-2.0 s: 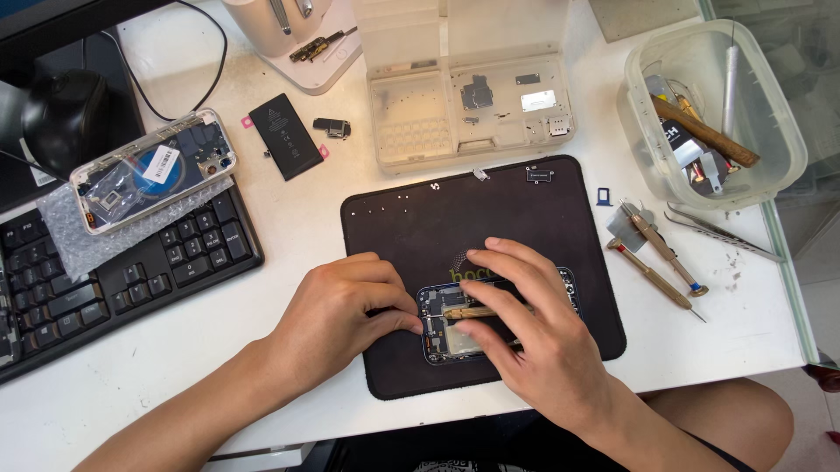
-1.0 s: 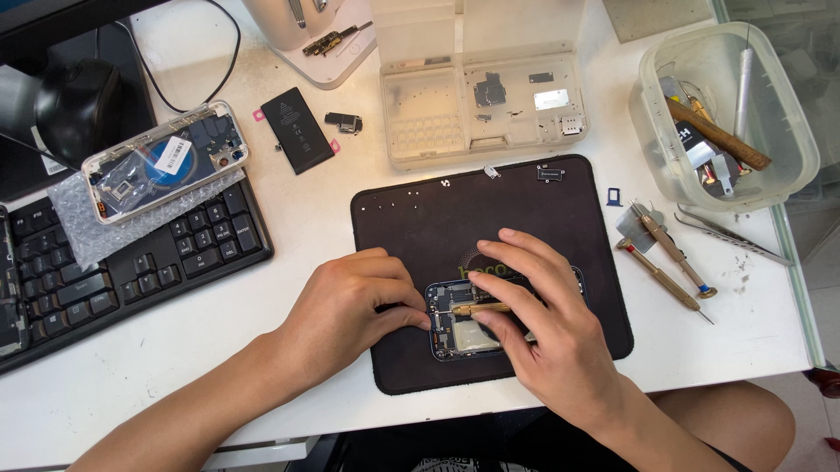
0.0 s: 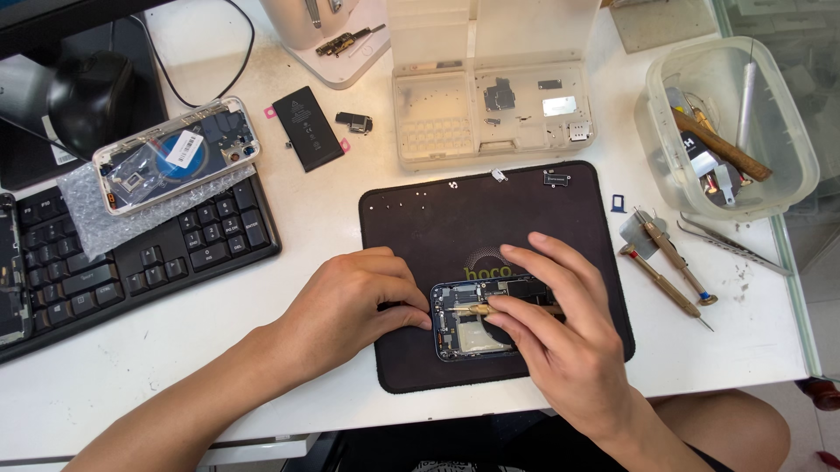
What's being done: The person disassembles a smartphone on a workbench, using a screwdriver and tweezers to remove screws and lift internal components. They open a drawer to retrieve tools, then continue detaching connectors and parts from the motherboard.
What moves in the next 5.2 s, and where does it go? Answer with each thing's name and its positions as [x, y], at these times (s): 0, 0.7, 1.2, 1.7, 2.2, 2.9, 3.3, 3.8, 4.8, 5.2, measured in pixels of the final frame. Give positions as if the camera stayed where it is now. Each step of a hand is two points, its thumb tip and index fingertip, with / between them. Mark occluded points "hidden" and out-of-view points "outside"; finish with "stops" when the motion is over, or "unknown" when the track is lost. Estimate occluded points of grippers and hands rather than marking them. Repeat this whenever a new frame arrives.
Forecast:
gold screwdriver with dark cap: [509, 309] [516, 313] [592, 300] [646, 296] [662, 298] [656, 292] [607, 303] [530, 305] [510, 296] [537, 309]
left hand: [425, 328]/[422, 316] [447, 323]/[442, 308] [442, 264]/[441, 254] [426, 199]/[444, 181] [462, 327]/[469, 247] [496, 383]/[471, 257] [480, 388]/[465, 267] [472, 392]/[461, 262] stops
right hand: [488, 319]/[489, 300] [490, 325]/[494, 303] [575, 307]/[581, 286] [624, 295]/[637, 272] [637, 291]/[648, 271] [652, 287]/[656, 274] [579, 306]/[574, 287] [517, 318]/[516, 299] [513, 312]/[511, 293] [519, 322]/[502, 296]

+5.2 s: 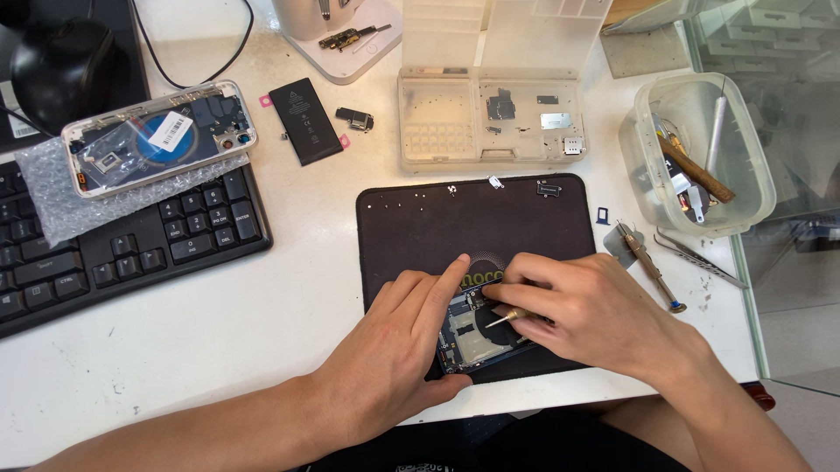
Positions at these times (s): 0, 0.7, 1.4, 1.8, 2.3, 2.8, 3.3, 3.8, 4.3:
gold screwdriver with dark cap: [528, 309] [538, 343] [583, 310] [604, 318] [613, 326] [615, 329] [530, 341] [527, 337] [544, 339]
left hand: [463, 391]/[459, 263] [465, 388]/[460, 263] [463, 392]/[467, 297] [466, 388]/[465, 299] [468, 391]/[470, 298] [466, 390]/[469, 293] [477, 361]/[477, 285] [454, 327]/[467, 303] [482, 343]/[479, 288]
right hand: [510, 322]/[496, 296] [522, 349]/[497, 314] [534, 300]/[525, 280] [557, 307]/[548, 287] [569, 312]/[558, 292] [568, 315]/[559, 295] [515, 331]/[501, 300] [500, 324]/[505, 305] [522, 334]/[521, 313]

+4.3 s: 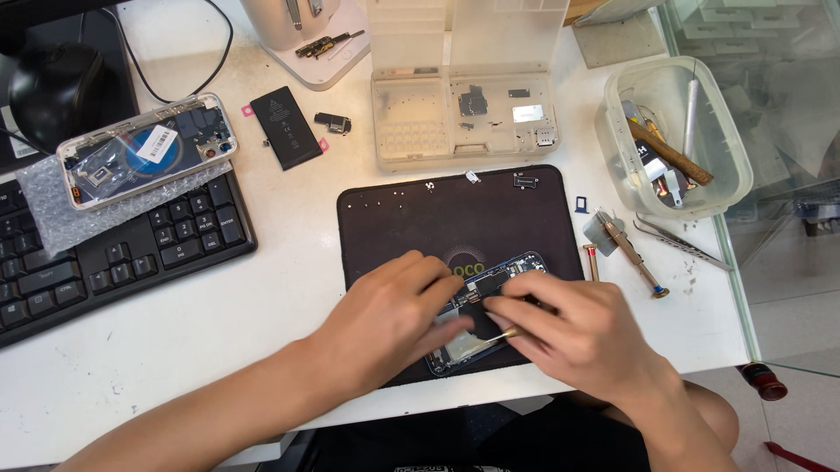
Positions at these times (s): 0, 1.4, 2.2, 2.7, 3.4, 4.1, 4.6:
gold screwdriver with dark cap: [521, 329] [502, 264] [487, 264] [485, 262] hidden hidden [469, 270]
left hand: [460, 335]/[455, 282] [439, 363]/[437, 255] [443, 365]/[443, 268] [443, 365]/[441, 270] [443, 364]/[441, 267] [446, 368]/[439, 266] [451, 328]/[444, 263]
right hand: [500, 325]/[497, 305] [480, 278]/[512, 221] [468, 285]/[482, 234] [466, 285]/[479, 235] [452, 291]/[484, 284] [469, 277]/[445, 242] [461, 298]/[443, 231]

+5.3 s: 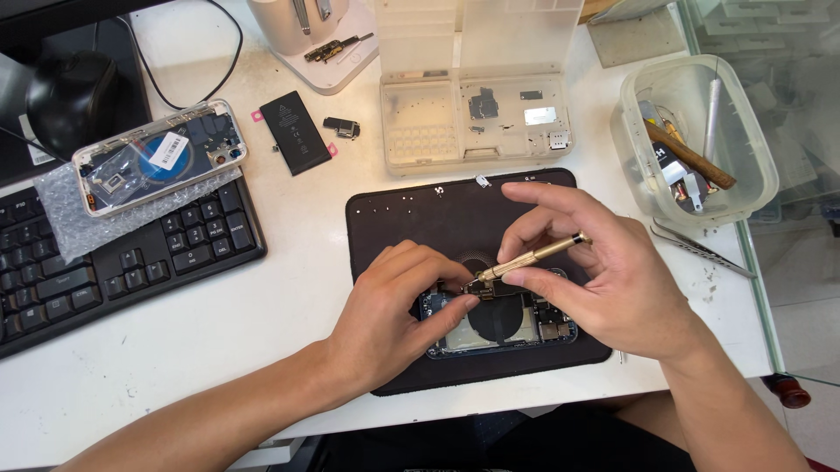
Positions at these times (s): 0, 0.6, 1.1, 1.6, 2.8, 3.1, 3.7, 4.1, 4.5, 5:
gold screwdriver with dark cap: [528, 258] [677, 286] [657, 268] [661, 255] stops
gold screwdriver with blue cap: [648, 252] [648, 252] [648, 252] [724, 266] [580, 249] [577, 242] [582, 250] [590, 251] [585, 261] [588, 255]
left hand: [472, 308]/[464, 285] [466, 311]/[447, 301] [465, 307]/[448, 298] [472, 317]/[460, 302] [483, 339]/[470, 321] [482, 345]/[472, 327] [485, 344]/[473, 323] [478, 336]/[455, 326] [477, 333]/[455, 324] [476, 336]/[463, 320]
right hand: [512, 281]/[508, 190] [653, 286]/[657, 265] [661, 265]/[670, 240] [730, 278]/[739, 261] [550, 282]/[581, 237] [551, 278]/[565, 238] [567, 271]/[573, 241] [580, 279]/[584, 241] [550, 294]/[574, 251] [563, 274]/[582, 235]

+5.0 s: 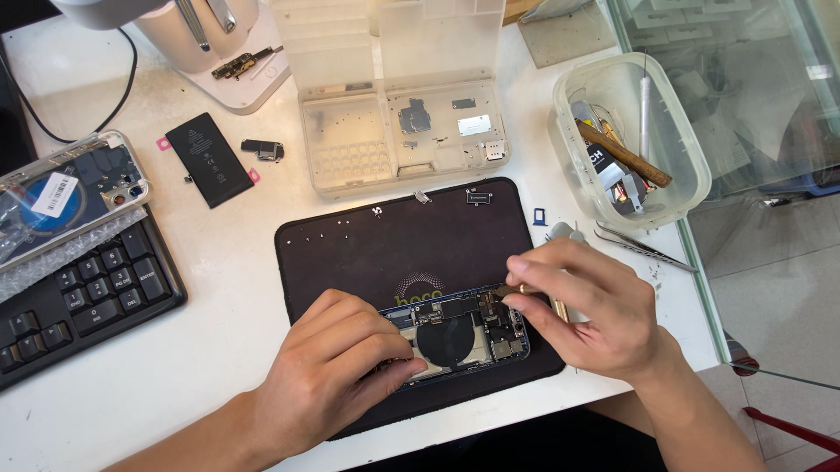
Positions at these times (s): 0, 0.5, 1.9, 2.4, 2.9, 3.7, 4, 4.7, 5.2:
gold screwdriver with blue cap: [520, 288] [568, 271] [585, 256] [597, 249] [542, 299] [554, 277] stops
gold screwdriver with red cap: [560, 311] [560, 311] [560, 311] [560, 311] [560, 311] [552, 259] [556, 258] [565, 253] [562, 252]
left hand: [421, 374]/[403, 360] [428, 346]/[426, 328] [439, 147]/[438, 144] [415, 205]/[437, 183] [426, 395]/[413, 280] [401, 375]/[392, 306] [397, 357]/[396, 323] [407, 346]/[405, 318] [415, 353]/[406, 317]
right hand: [507, 297]/[518, 260] [567, 273]/[614, 200] [587, 255]/[635, 202] [611, 247]/[661, 193] [535, 314]/[537, 268] [553, 271]/[552, 251] stops

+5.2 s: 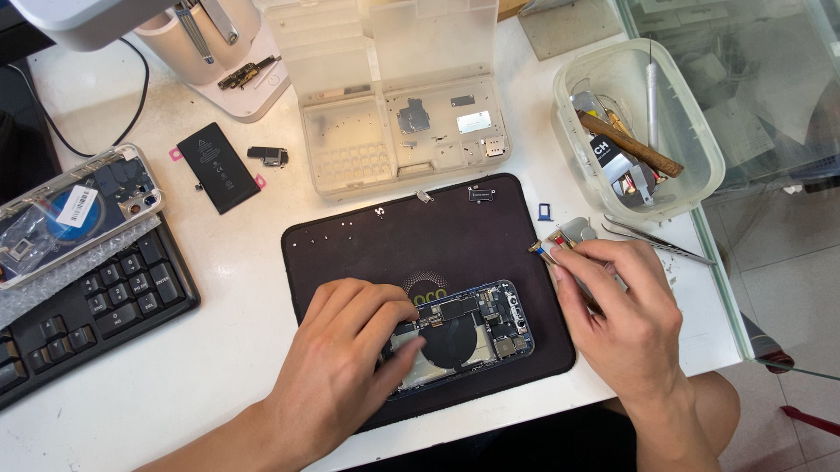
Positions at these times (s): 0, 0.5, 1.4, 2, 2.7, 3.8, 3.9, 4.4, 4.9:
opened blue smartphone: [455, 338] [443, 342] [507, 376] [554, 394] [436, 415] stops
gold screwdriver with blue cap: [563, 278] [548, 296] stops
gold screwdriver with red cap: [568, 249] [585, 261] [573, 294] stops
white desk drawer: hidden hidden hidden hidden hidden outside outside outside [494, 465]
brown wooden-handled tool: [629, 143] [629, 143] [629, 143] [665, 154] [637, 221] stops
left hand: [420, 352]/[410, 317] [416, 397]/[426, 300] [533, 375]/[548, 309] [542, 361]/[564, 315] [411, 438]/[434, 431] outside outside outside outside
right hand: [554, 269]/[555, 246] [604, 280]/[613, 259] [696, 214]/[697, 193] [654, 201]/[687, 176] [627, 471]/[605, 458] outside outside outside outside

